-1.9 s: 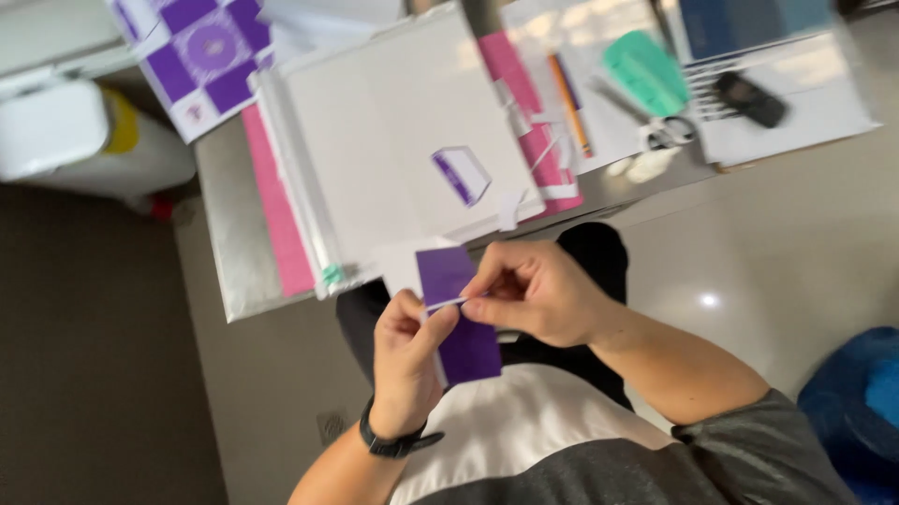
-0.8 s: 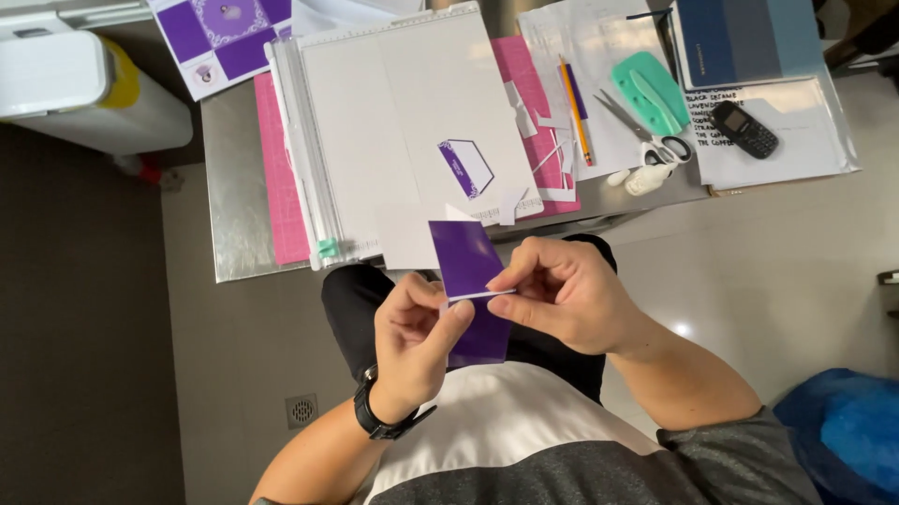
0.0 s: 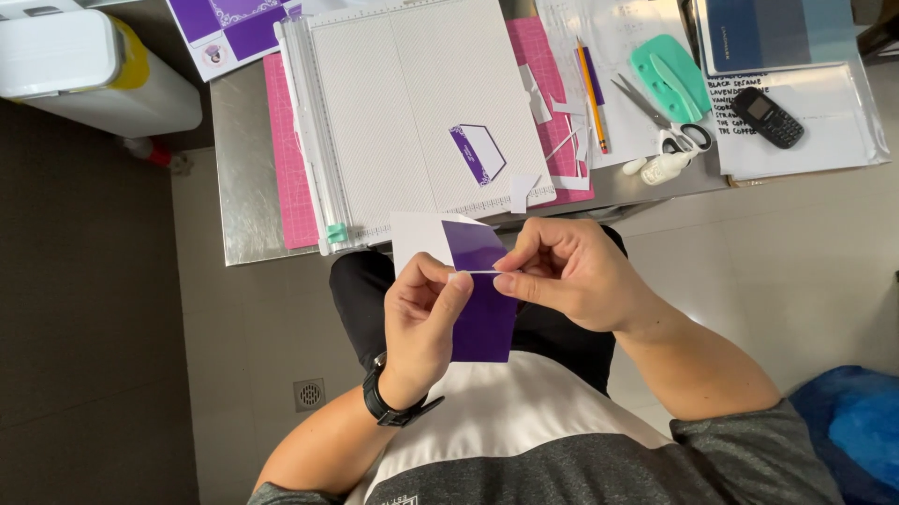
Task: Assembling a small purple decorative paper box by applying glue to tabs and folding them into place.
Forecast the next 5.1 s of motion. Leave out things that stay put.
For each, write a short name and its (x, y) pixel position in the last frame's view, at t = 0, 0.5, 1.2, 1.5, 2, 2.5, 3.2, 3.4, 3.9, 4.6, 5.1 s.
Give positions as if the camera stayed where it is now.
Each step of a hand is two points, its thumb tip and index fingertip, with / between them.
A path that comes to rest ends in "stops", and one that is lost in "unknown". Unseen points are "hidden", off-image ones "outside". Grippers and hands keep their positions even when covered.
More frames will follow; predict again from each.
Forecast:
purple decorative paper box: (478, 283) (482, 279) (484, 274) (485, 278) (487, 286) (487, 289) (493, 279) (494, 282) (490, 282) (495, 262) (497, 269)
left hand: (463, 275)/(460, 287) (480, 290)/(462, 298) (483, 285)/(454, 296) (484, 302)/(457, 308) (463, 291)/(450, 311) (468, 293)/(453, 315) (486, 342)/(478, 350) (490, 346)/(469, 358) (478, 329)/(452, 345) (508, 328)/(486, 282) (503, 340)/(484, 309)
right hand: (498, 281)/(502, 273) (507, 296)/(511, 288) (505, 298)/(508, 282) (505, 298)/(513, 299) (505, 308)/(504, 308) (516, 320)/(510, 316) (520, 340)/(522, 340) (512, 348)/(525, 341) (526, 326)/(524, 319) (518, 309)/(510, 297) (515, 325)/(511, 307)

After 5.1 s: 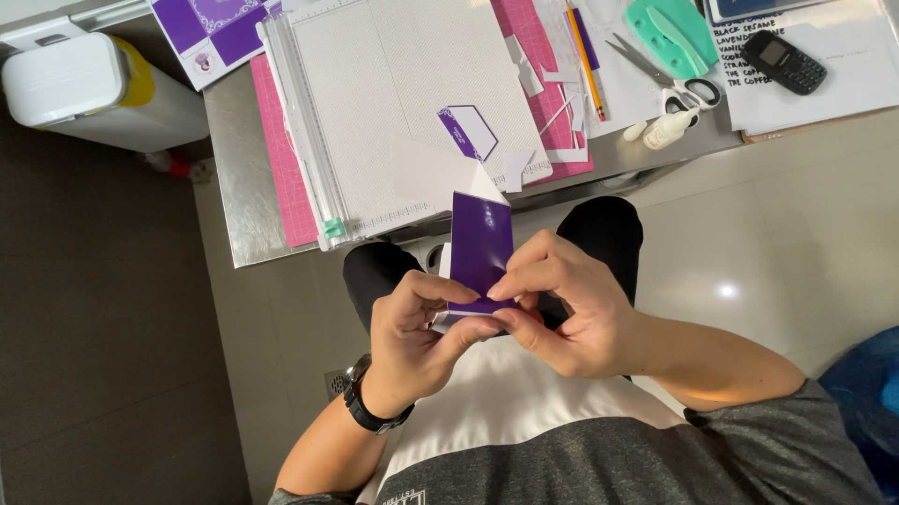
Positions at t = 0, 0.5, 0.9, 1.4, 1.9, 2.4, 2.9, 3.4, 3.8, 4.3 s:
purple decorative paper box: (479, 252) (501, 309) (504, 323) (498, 338) (488, 337) (492, 308) (472, 281) (467, 278) (479, 288) (495, 290)
left hand: (492, 324)/(471, 294) (453, 322)/(469, 300) (461, 323)/(477, 302) (462, 328)/(485, 320) (369, 306)/(382, 329) (392, 259)/(426, 272) (445, 275)/(449, 262) (457, 311)/(440, 274) (455, 302)/(448, 300) (472, 323)/(459, 297)
right hand: (500, 309)/(493, 291) (500, 323)/(476, 264) (493, 321)/(486, 311) (488, 336)/(485, 324) (509, 329)/(506, 324) (515, 296)/(510, 290) (498, 269)/(494, 268) (492, 264)/(488, 266) (492, 283)/(492, 283) (507, 283)/(503, 284)

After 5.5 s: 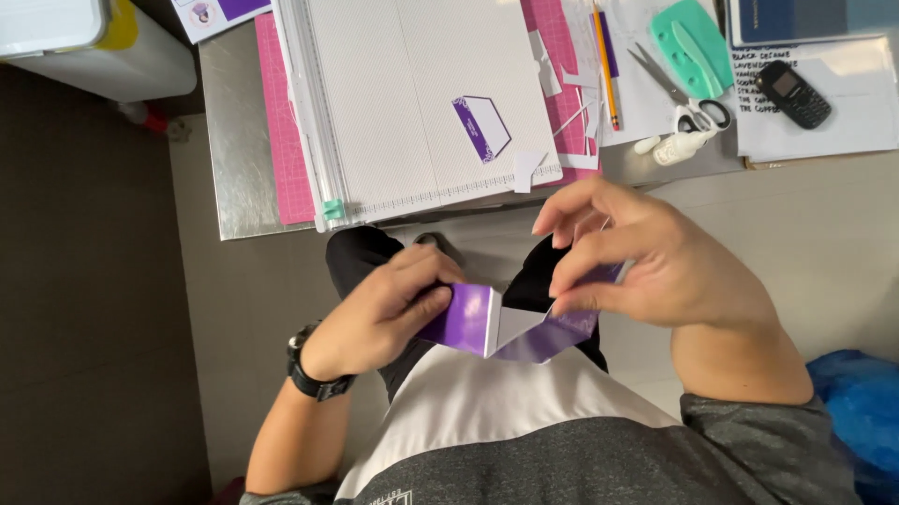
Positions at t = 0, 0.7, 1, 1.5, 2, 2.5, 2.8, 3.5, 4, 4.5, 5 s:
purple decorative paper box: (508, 323) (512, 300) (460, 242) (455, 256) (479, 290) (466, 296) (483, 299) (507, 294) (486, 261) (479, 226) (423, 225)
white glue bottle: (680, 147) (680, 147) (680, 147) (680, 147) (680, 147) (680, 147) (680, 147) (680, 147) (688, 143) (743, 161) (597, 238)
left hand: (446, 286)/(458, 291) (453, 313)/(429, 318) (410, 274)/(390, 295) (407, 247)/(416, 229) (442, 241)/(470, 249) (443, 270)/(453, 269) (461, 258)/(466, 262) (430, 258)/(474, 263) (436, 279)/(411, 293) (476, 294)/(454, 252) (488, 270)/(461, 256)
right hand: (558, 309)/(559, 300) (597, 284)/(597, 230) (679, 266)/(668, 268) (523, 325)/(508, 287) (495, 351)/(493, 329) (501, 327)/(501, 317) (520, 320)/(511, 315) (549, 310)/(539, 300) (671, 152)/(718, 129) (729, 170)/(753, 127) (597, 259)/(619, 212)

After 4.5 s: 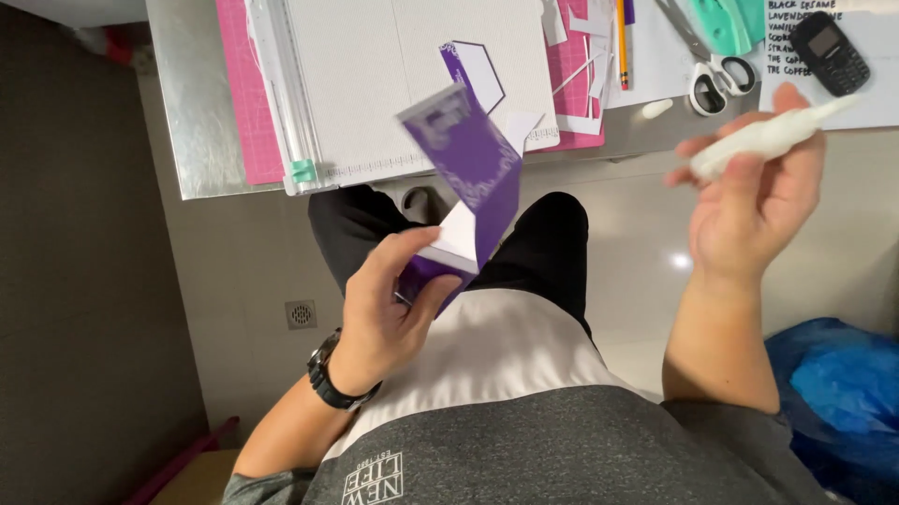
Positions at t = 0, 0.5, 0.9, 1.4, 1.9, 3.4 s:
purple decorative paper box: (457, 203) (393, 199) (375, 173) (364, 187) (355, 215) (352, 190)
white glue bottle: (761, 139) (582, 229) (576, 208) (538, 240) (521, 262) (407, 293)
left hand: (450, 277)/(427, 233) (464, 252)/(435, 236) (452, 236)/(423, 202) (457, 243)/(414, 196) (457, 254)/(403, 252) (454, 287)/(395, 230)
right hand: (743, 148)/(779, 97) (583, 252)/(612, 199) (584, 223)/(701, 118) (547, 250)/(626, 225) (536, 269)/(593, 272) (417, 291)/(410, 292)

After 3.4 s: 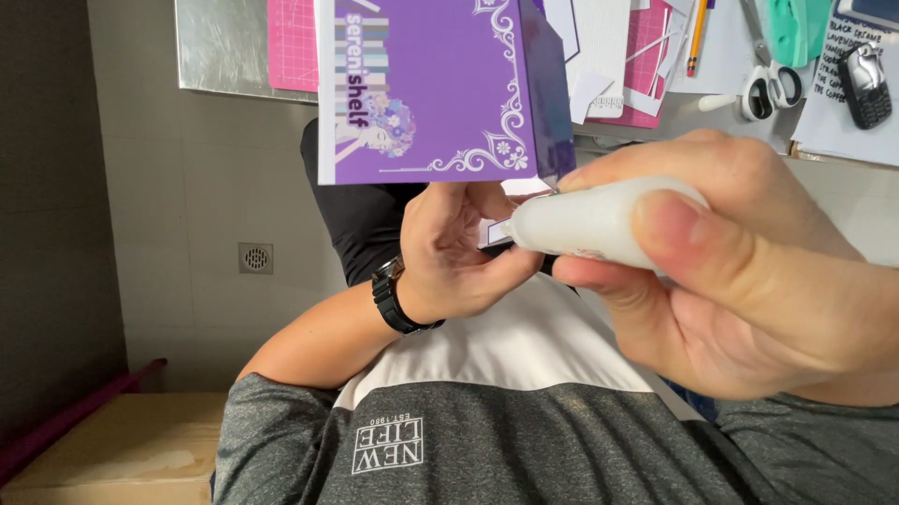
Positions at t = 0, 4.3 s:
purple decorative paper box: (452, 105) (443, 134)
left hand: (541, 239)/(496, 162) (530, 257)/(486, 172)

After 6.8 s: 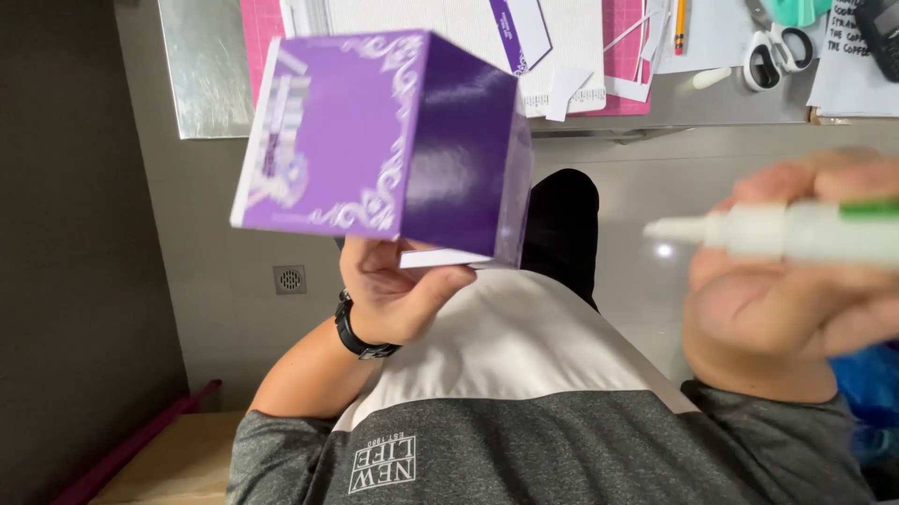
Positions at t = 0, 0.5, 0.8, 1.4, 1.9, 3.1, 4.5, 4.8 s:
purple decorative paper box: (400, 154) (412, 158) (409, 141) (454, 113) (475, 108) (447, 110) (452, 116) (440, 118)
white glue bottle: (794, 231) (869, 122) (848, 121) (676, 230) (605, 218) (547, 215) (545, 231) (552, 222)
left hand: (465, 277)/(397, 200) (409, 255)/(399, 223) (421, 248)/(397, 238) (502, 223)/(503, 210) (505, 211)/(495, 200) (490, 216)/(481, 203) stops
right hand: (839, 246)/(858, 198) (875, 142)/(870, 119) (851, 135)/(873, 109) (631, 252)/(780, 148) (592, 220)/(629, 171) (525, 225)/(549, 140) (526, 248)/(543, 188) (536, 240)/(553, 175)

